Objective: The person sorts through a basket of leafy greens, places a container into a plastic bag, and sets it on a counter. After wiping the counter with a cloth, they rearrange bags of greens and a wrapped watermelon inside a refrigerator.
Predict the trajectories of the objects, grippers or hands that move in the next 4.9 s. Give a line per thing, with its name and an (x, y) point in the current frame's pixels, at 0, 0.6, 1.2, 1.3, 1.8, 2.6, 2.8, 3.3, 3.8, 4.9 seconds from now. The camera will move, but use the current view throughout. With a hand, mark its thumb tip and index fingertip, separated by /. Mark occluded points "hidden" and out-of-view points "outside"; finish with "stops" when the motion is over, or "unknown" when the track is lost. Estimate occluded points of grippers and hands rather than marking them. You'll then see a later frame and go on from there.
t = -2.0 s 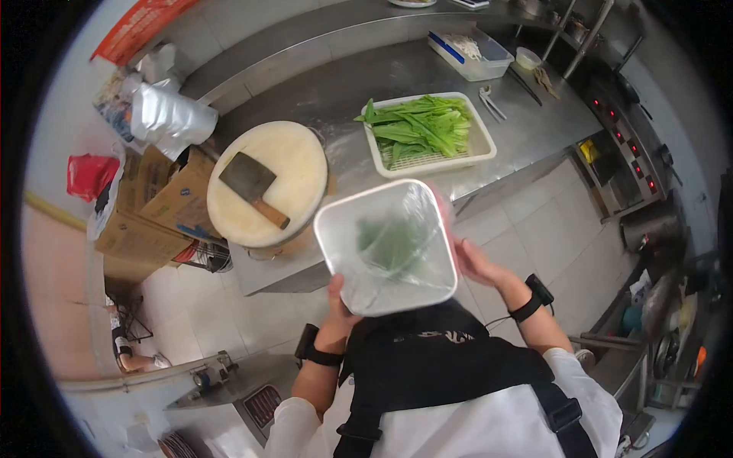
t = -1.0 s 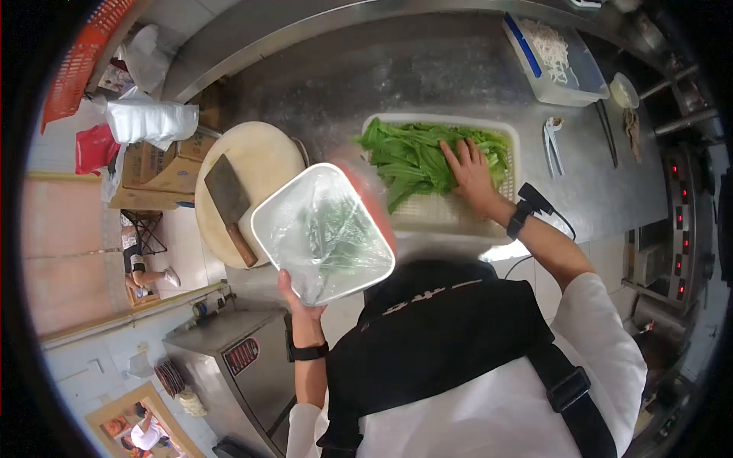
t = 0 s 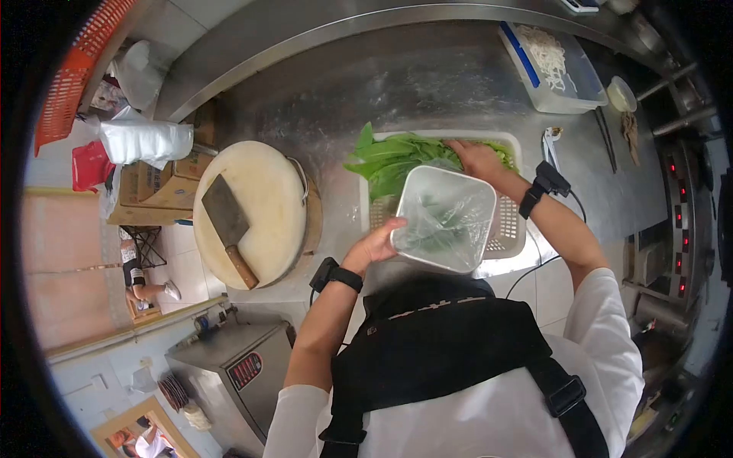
plastic-wrapped red and white container: (444, 218) (444, 209) (454, 204) (458, 204) (476, 199) (450, 193) (435, 198) (435, 198) (435, 198) hidden
bunch of leafy greens: (421, 157) (414, 154) (425, 151) (425, 151) (425, 151) (425, 151) (423, 142) (437, 142) (436, 160) hidden
left hand: (403, 219)/(418, 219) (415, 225)/(419, 212) (417, 227)/(419, 228) (419, 233)/(418, 236) (407, 210)/(404, 202) (402, 194)/(400, 188) (375, 249)/(378, 238) (378, 324)/(380, 316) (347, 377)/(347, 370) (223, 406)/(221, 397)
right hand: (457, 168)/(449, 142) (453, 164)/(438, 139) (484, 198)/(489, 177) (486, 196)/(488, 177) (500, 192)/(493, 184) (490, 178)/(493, 157) (447, 152)/(437, 129) (379, 164)/(370, 150) (378, 166)/(372, 155) (241, 385)/(239, 380)

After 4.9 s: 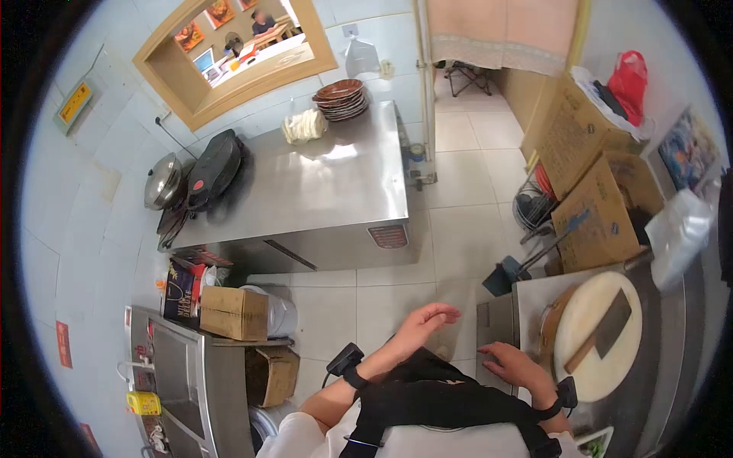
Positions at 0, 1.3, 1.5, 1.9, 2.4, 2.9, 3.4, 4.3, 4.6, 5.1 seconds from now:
dark folded umbrella: (608, 101) (608, 101) (608, 101) (607, 96) (590, 79) (606, 79) (662, 62) (652, 56) (665, 94) (608, 99)
red tote bag: (628, 86) (628, 86) (628, 86) (628, 86) (625, 57) (633, 62) (637, 74) (638, 76) (639, 99) (633, 77)
white plastic bag with blue print: (596, 98) (596, 98) (596, 98) (596, 98) (596, 98) (596, 98) (611, 80) (550, 45) (546, 41) (545, 39)
left hand: (445, 319)/(456, 312) (432, 101)/(435, 102) (468, 79)/(470, 79) (503, 66)/(504, 67) (559, 59)/(562, 61) (591, 72)/(590, 69) (604, 56)/(604, 56) (519, 5)/(511, 3) stops
right hand: (487, 365)/(484, 350) (611, 79)/(614, 69) (618, 75)/(620, 68) (604, 102)/(614, 93) (603, 80)/(611, 72) (622, 85)/(626, 76) (648, 55)/(659, 59) (648, 33)/(657, 38) (655, 81)/(667, 87) (610, 84)/(619, 84)

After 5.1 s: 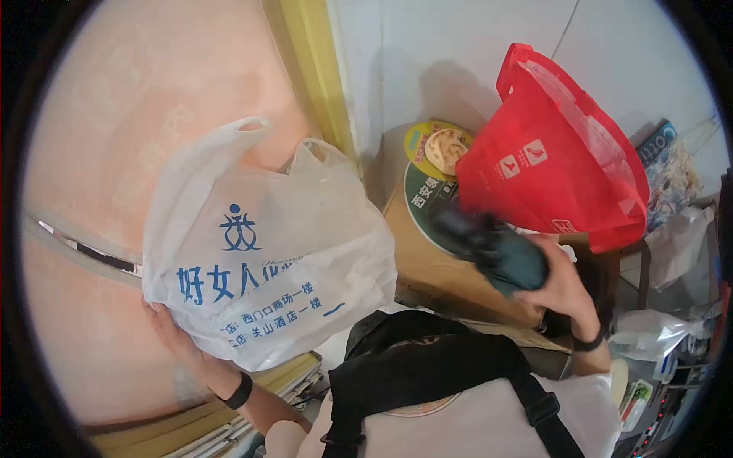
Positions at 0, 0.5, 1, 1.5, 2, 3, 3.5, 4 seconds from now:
dark folded umbrella: (493, 246) (500, 205) outside stops
red tote bag: (555, 160) outside stops
white plastic bag with blue print: (266, 258) (268, 251) (259, 251) (267, 290) (246, 281) (195, 413) outside outside
left hand: (154, 302)/(153, 282) (156, 285)/(157, 271) (159, 290)/(159, 280) (203, 392)/(202, 391) (224, 383)/(227, 384) (412, 360)/(400, 383) outside outside
right hand: (523, 294)/(532, 236) (431, 164)/(426, 140) (432, 143)/(423, 131) (354, 235)/(350, 223) (254, 171)/(252, 186) (144, 336)/(146, 349) outside unknown

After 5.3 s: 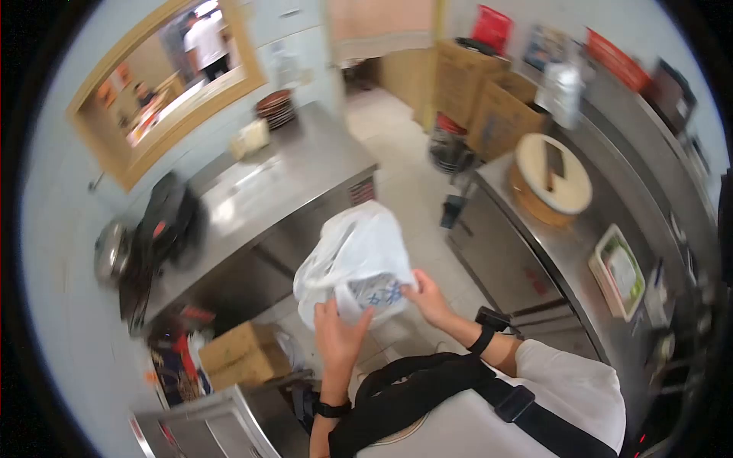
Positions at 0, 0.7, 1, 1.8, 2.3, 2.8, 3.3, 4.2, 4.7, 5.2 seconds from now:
plastic-wrapped red and white container: (622, 273) (622, 273) (622, 273) (608, 284) (578, 292) (513, 294) (503, 285) (513, 292) (504, 290) (515, 274)
white plastic basket: (617, 273) (617, 273) (617, 273) (606, 277) (563, 291) (496, 302) (484, 289) (488, 287) (485, 288) (505, 269)
bunch of leafy greens: (620, 246) (620, 246) (620, 246) (607, 256) (534, 289) (465, 319) (451, 302) (450, 312) (445, 290) (468, 264)
white plastic bag with blue print: (355, 266) (503, 288) (558, 262) (514, 265) (505, 236) (498, 210) (491, 235) (500, 229) (502, 224) (521, 223)
left hand: (357, 311)/(339, 301) (504, 242)/(503, 238) (533, 249)/(529, 240) (501, 242)/(497, 239) (489, 214)/(490, 212) (481, 234)/(482, 232) (444, 290)/(441, 284) (442, 216)/(440, 217) (446, 294)/(440, 279) (457, 266)/(456, 249)
right hand: (402, 285)/(402, 277) (521, 323)/(509, 325) (596, 300)/(588, 297) (617, 304)/(614, 304) (597, 284)/(590, 282) (523, 272)/(515, 273) (531, 274)/(525, 274) (545, 273)/(539, 268) (540, 280)/(536, 276) (547, 279)/(546, 274)

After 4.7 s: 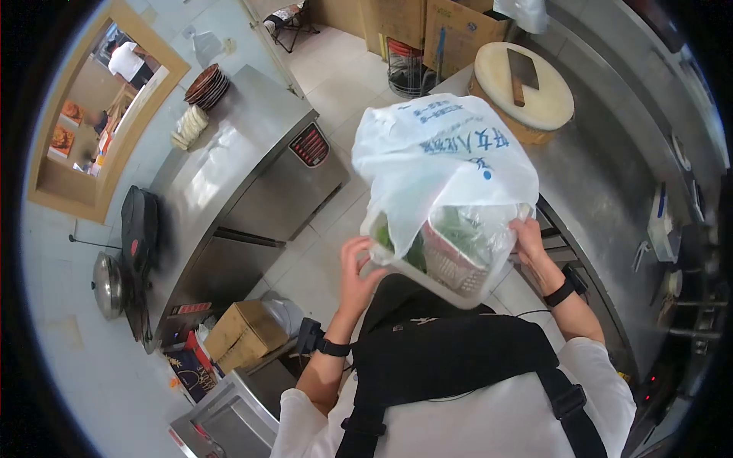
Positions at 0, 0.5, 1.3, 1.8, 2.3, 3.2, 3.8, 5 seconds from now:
plastic-wrapped red and white container: (466, 238) (477, 218) (489, 251) (464, 241) (449, 241) (456, 234) (421, 259) (200, 160)
white plastic basket: (441, 238) (463, 212) (477, 249) (440, 247) (425, 243) (441, 244) (383, 252) (173, 164)
bunch of leafy greens: (401, 243) (424, 209) (429, 276) (408, 266) (399, 290) (396, 270) (375, 290) (219, 211)
white plastic bag with blue print: (444, 160) (478, 154) (470, 181) (423, 152) (409, 159) (429, 155) (369, 179) (193, 172)
left hand: (379, 259)/(369, 242) (391, 222)/(384, 203) (415, 220)/(419, 215) (396, 186)/(361, 161) (442, 198)/(443, 162) (408, 208)/(420, 190) (358, 278)/(354, 261) (213, 228)/(225, 228)
right hand: (510, 223)/(506, 217) (520, 221)/(519, 213) (525, 224)/(519, 224) (504, 215)/(498, 212) (492, 214)/(486, 209) (496, 213)/(489, 207) (458, 203)/(454, 196) (252, 122)/(250, 119)

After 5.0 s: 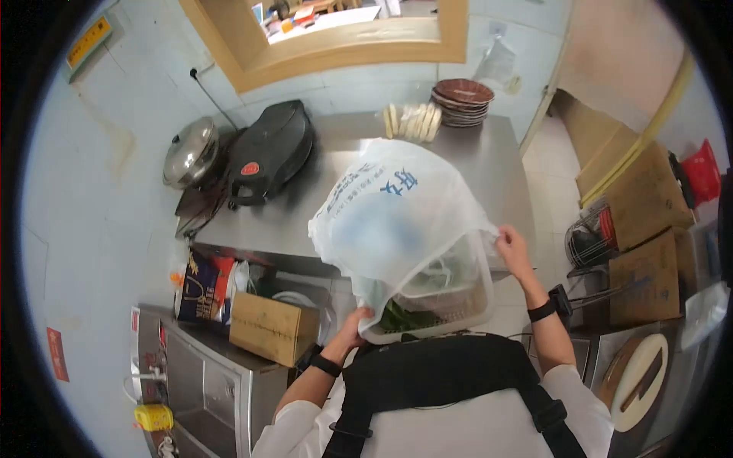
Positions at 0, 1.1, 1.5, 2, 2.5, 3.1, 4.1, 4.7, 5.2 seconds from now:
white plastic basket: (424, 275) (421, 195) stops
bunch of leafy greens: (401, 317) (408, 227) (408, 227) (408, 227) (408, 227) (408, 227) (408, 227) hidden hidden
white plastic bag with blue print: (399, 218) (425, 188) (423, 187) (425, 188) (420, 182) (425, 177) (420, 187) stops
stainless steel refrigerator door: hidden hidden hidden hidden hidden hidden (563, 390) (561, 400) (553, 414)
left hand: (373, 312)/(380, 310) (375, 245)/(369, 222) (381, 272)/(390, 254) (409, 259)/(417, 254) (399, 232)/(402, 215) (386, 226)/(385, 220) (399, 320)/(403, 320) (504, 448)/(507, 447) (492, 438)/(496, 436)
right hand: (501, 245)/(501, 235) (444, 240)/(436, 241) (438, 232)/(432, 233) (440, 255)/(448, 248) (416, 227)/(418, 225) (389, 226)/(397, 216) (468, 411)/(472, 407) outside outside

